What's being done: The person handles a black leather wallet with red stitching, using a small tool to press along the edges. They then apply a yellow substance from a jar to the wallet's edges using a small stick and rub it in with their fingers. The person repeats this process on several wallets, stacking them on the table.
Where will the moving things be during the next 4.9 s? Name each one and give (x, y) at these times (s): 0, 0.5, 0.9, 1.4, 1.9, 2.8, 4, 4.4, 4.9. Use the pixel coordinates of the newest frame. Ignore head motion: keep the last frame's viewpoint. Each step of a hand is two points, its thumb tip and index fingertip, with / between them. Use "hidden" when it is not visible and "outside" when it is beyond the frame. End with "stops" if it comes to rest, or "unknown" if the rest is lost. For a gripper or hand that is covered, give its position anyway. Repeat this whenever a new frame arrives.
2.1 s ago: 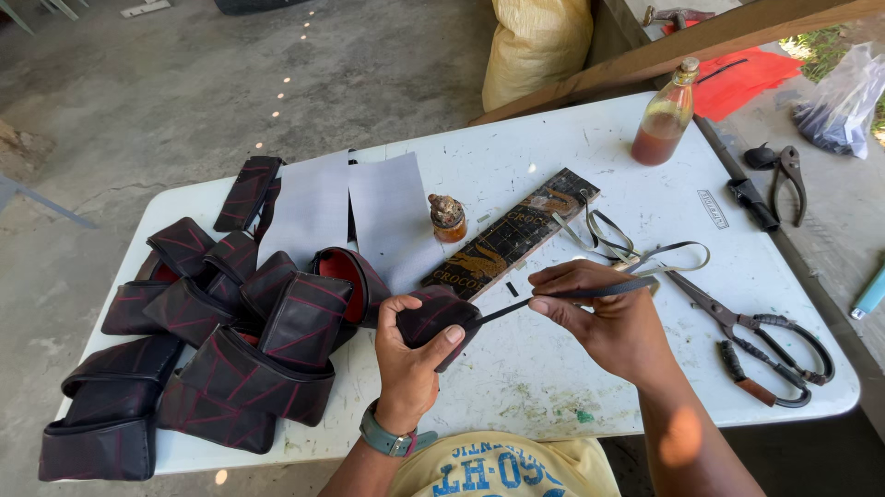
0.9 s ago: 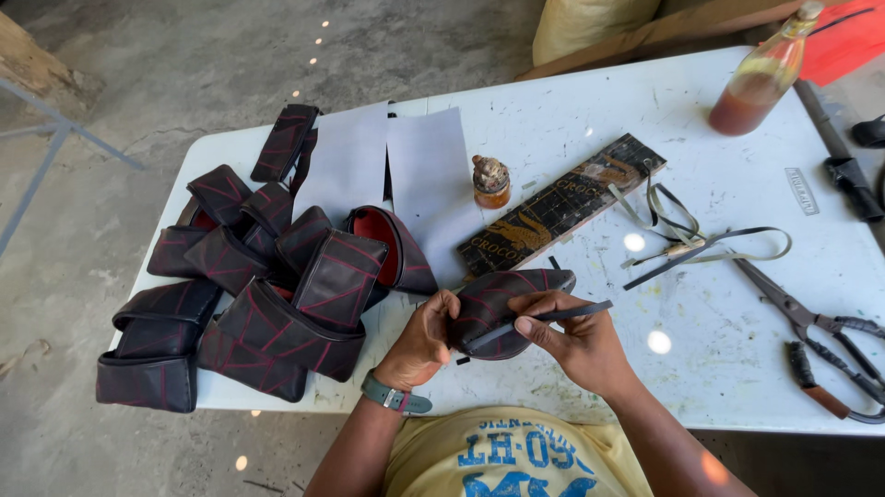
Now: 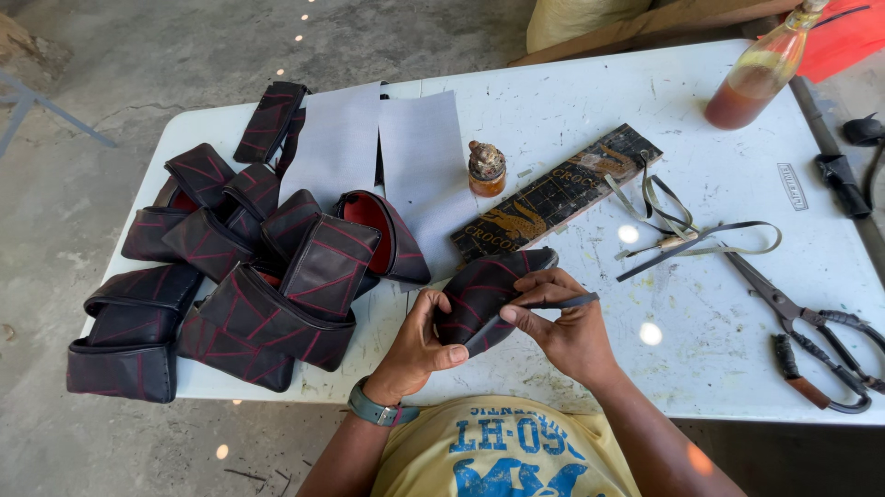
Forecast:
black leather wallet with red stitching: (489, 295) (486, 294) (485, 296) (511, 302) (511, 302) (519, 318) (541, 358) (545, 357) (558, 334)
thin black leather strip: (526, 312) (514, 309) (516, 310) (557, 285) (565, 276) (574, 306) (598, 311) (604, 303) (623, 293)
left hand: (459, 352)/(449, 310) (454, 350)/(450, 314) (459, 352)/(453, 310) (478, 345)/(485, 286) (480, 352)/(485, 292) (472, 379)/(486, 280) (563, 349)/(553, 300) (561, 349)/(550, 299) (567, 354)/(555, 279)
right hand: (505, 315)/(515, 306) (495, 313)/(507, 305) (491, 313)/(505, 306) (548, 288)/(548, 282) (564, 273)/(572, 269) (575, 302)/(586, 296) (618, 298)/(619, 295) stops

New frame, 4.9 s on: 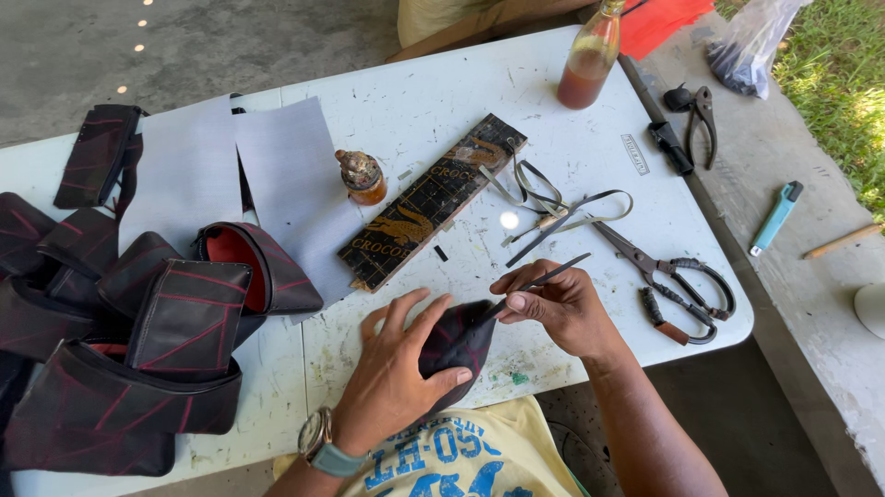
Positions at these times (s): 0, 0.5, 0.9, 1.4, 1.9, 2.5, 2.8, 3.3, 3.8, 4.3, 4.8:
black leather wallet with red stitching: (456, 349) (443, 358) (442, 344) (457, 361) (468, 373) (466, 377) (467, 378) (468, 325) (426, 325) (414, 336) (411, 340)
thin black leather strip: (514, 295) (515, 279) (519, 274) (510, 289) (512, 292) (513, 297) (511, 295) (533, 297) (459, 359) (442, 374) (438, 367)
left hand: (467, 370)/(445, 294) (486, 301)/(489, 282) (422, 233)/(435, 261) (479, 350)/(454, 289) (481, 347)/(468, 297) (478, 350)/(466, 302) (477, 351)/(466, 303) (478, 361)/(475, 306) (444, 389)/(420, 357) (447, 392)/(417, 365) (434, 400)/(400, 380)
right hand: (513, 297)/(511, 299) (509, 289)/(507, 285) (515, 282)/(511, 281) (521, 280)/(515, 277) (519, 289)/(516, 282) (520, 298)/(517, 292) (517, 294)/(515, 290) (531, 304)/(527, 301) (454, 362)/(438, 380) (459, 383)/(454, 371) (468, 349)/(468, 338)

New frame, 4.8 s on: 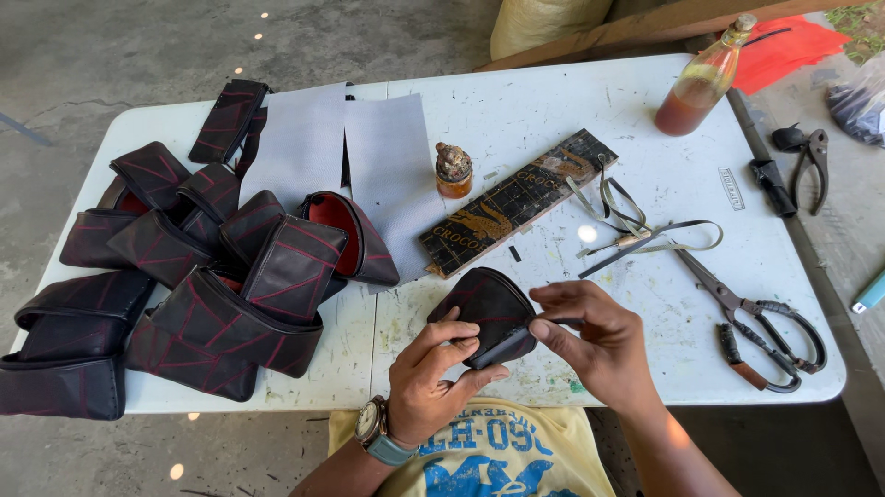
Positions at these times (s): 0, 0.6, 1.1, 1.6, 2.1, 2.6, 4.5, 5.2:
black leather wallet with red stitching: (487, 315) (468, 320) (473, 315) (470, 307) (477, 301) (474, 299) hidden hidden
thin black leather strip: (509, 342) (488, 353) (486, 346) (488, 341) (494, 329) (488, 326) hidden hidden
left hand: (500, 373)/(474, 347) (488, 378)/(476, 312) (485, 396)/(472, 309) (459, 347)/(468, 307) (464, 330)/(470, 294) (458, 329)/(465, 291) (537, 342)/(544, 289) (499, 343)/(506, 319)
right hand: (538, 330)/(539, 321) (516, 347)/(510, 348) (519, 341)/(531, 343) (515, 336)/(517, 339) (524, 319)/(529, 326) (524, 315)/(528, 319) (535, 381)/(508, 319) (770, 357)/(780, 334)

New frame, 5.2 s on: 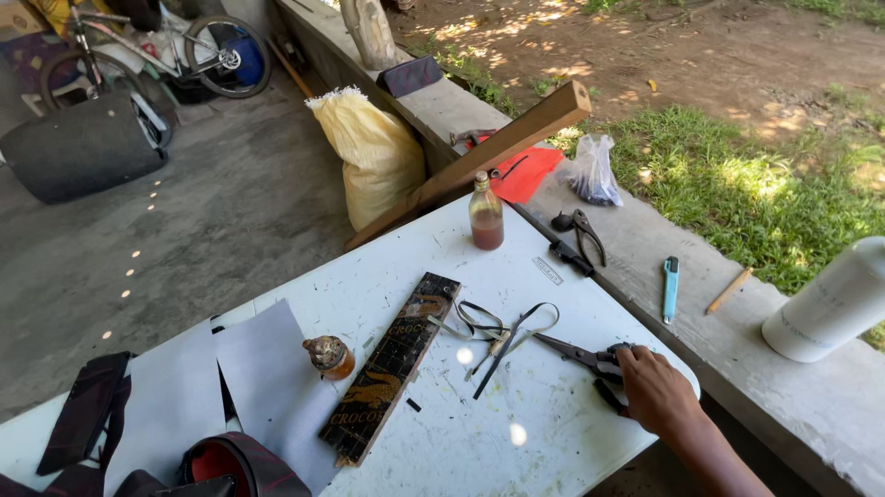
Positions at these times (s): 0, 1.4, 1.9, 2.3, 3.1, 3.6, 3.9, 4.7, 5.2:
black leather wallet with red stitching: hidden (482, 395) (491, 397) (488, 398) (410, 410) (390, 399) (390, 398) (388, 405) (388, 407)
large scissors with wrapped handles: (595, 364) (574, 393) (579, 396) (585, 385) (571, 351) stops
left hand: (396, 484)/(399, 454) (475, 386)/(494, 373) (485, 385)/(499, 373) (480, 388)/(492, 378) (404, 428)/(418, 408) (428, 430)/(430, 392) (429, 414)/(436, 391) (433, 421)/(433, 382) (414, 420)/(425, 404)
right hand: (631, 389)/(629, 366) (586, 411)/(598, 385) (594, 419)/(595, 385) (593, 399)/(597, 386) (543, 342)/(519, 312) (441, 367)/(403, 356) (424, 370)/(403, 359) (424, 366)/(408, 355) (428, 369)/(397, 372)

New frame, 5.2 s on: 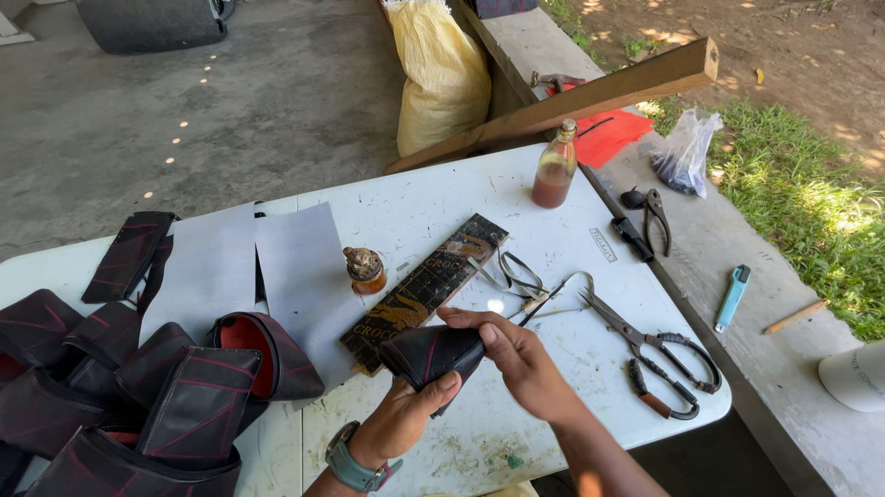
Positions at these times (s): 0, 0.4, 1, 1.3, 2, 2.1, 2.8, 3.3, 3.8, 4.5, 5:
black leather wallet with red stitching: (433, 356) (421, 355) (418, 359) (401, 366) (391, 359) (397, 392) (414, 422) (406, 421) (396, 428) (424, 426) (420, 422)
left hand: (454, 374)/(464, 361) (445, 366)/(463, 345) (411, 368)/(464, 339) (458, 385)/(468, 357) (438, 428)/(442, 398) (423, 431)/(434, 405) (426, 421)/(447, 406) (422, 423)/(443, 412) (417, 425)/(439, 411) (397, 395)/(427, 404) (397, 373)/(430, 370)
right hand: (488, 330)/(451, 324) (463, 347)/(445, 334) (426, 377)/(445, 326) (464, 348)/(448, 334) (464, 393)/(451, 336) (469, 405)/(457, 354) (489, 330)/(435, 315) (474, 329)/(427, 331) (463, 341)/(425, 336) (472, 336)/(444, 306) (476, 338)/(460, 290)

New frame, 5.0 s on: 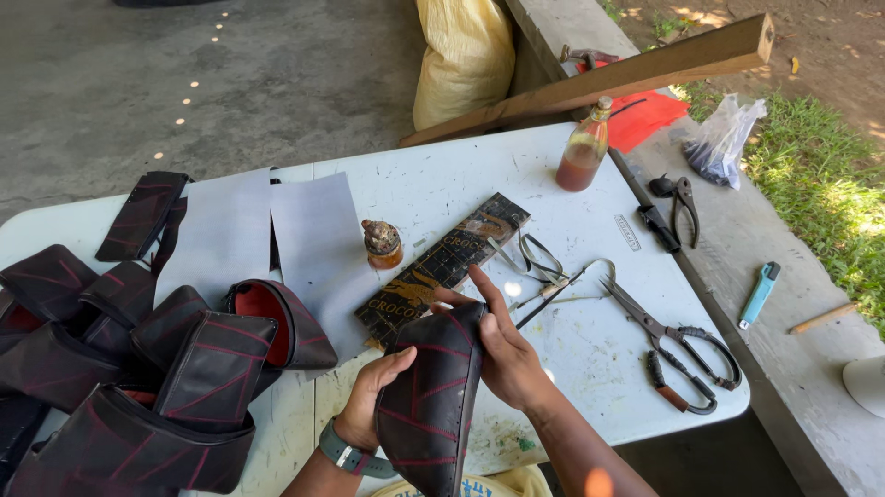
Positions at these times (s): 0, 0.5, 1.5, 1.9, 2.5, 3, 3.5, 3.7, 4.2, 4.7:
black leather wallet with red stitching: (430, 398) (438, 376) (443, 350) (424, 338) (411, 404) (429, 400) (427, 396) (465, 385) (430, 332) (426, 351)
left hand: (407, 348)/(439, 346) (416, 355)/(441, 344) (427, 359)/(452, 346) (421, 380)/(436, 342) (370, 363)/(422, 351) (408, 340)/(436, 341) (416, 328)/(439, 328) (411, 337)/(460, 334) (400, 399)/(424, 350) (404, 418)/(434, 370)
right hand: (491, 316)/(474, 266) (487, 317)/(470, 278) (473, 338)/(465, 289) (476, 332)/(451, 293) (466, 340)/(452, 320) (488, 314)/(447, 305) (486, 329)/(451, 293) (499, 312)/(459, 299) (481, 328)/(493, 270) (465, 336)/(453, 295)

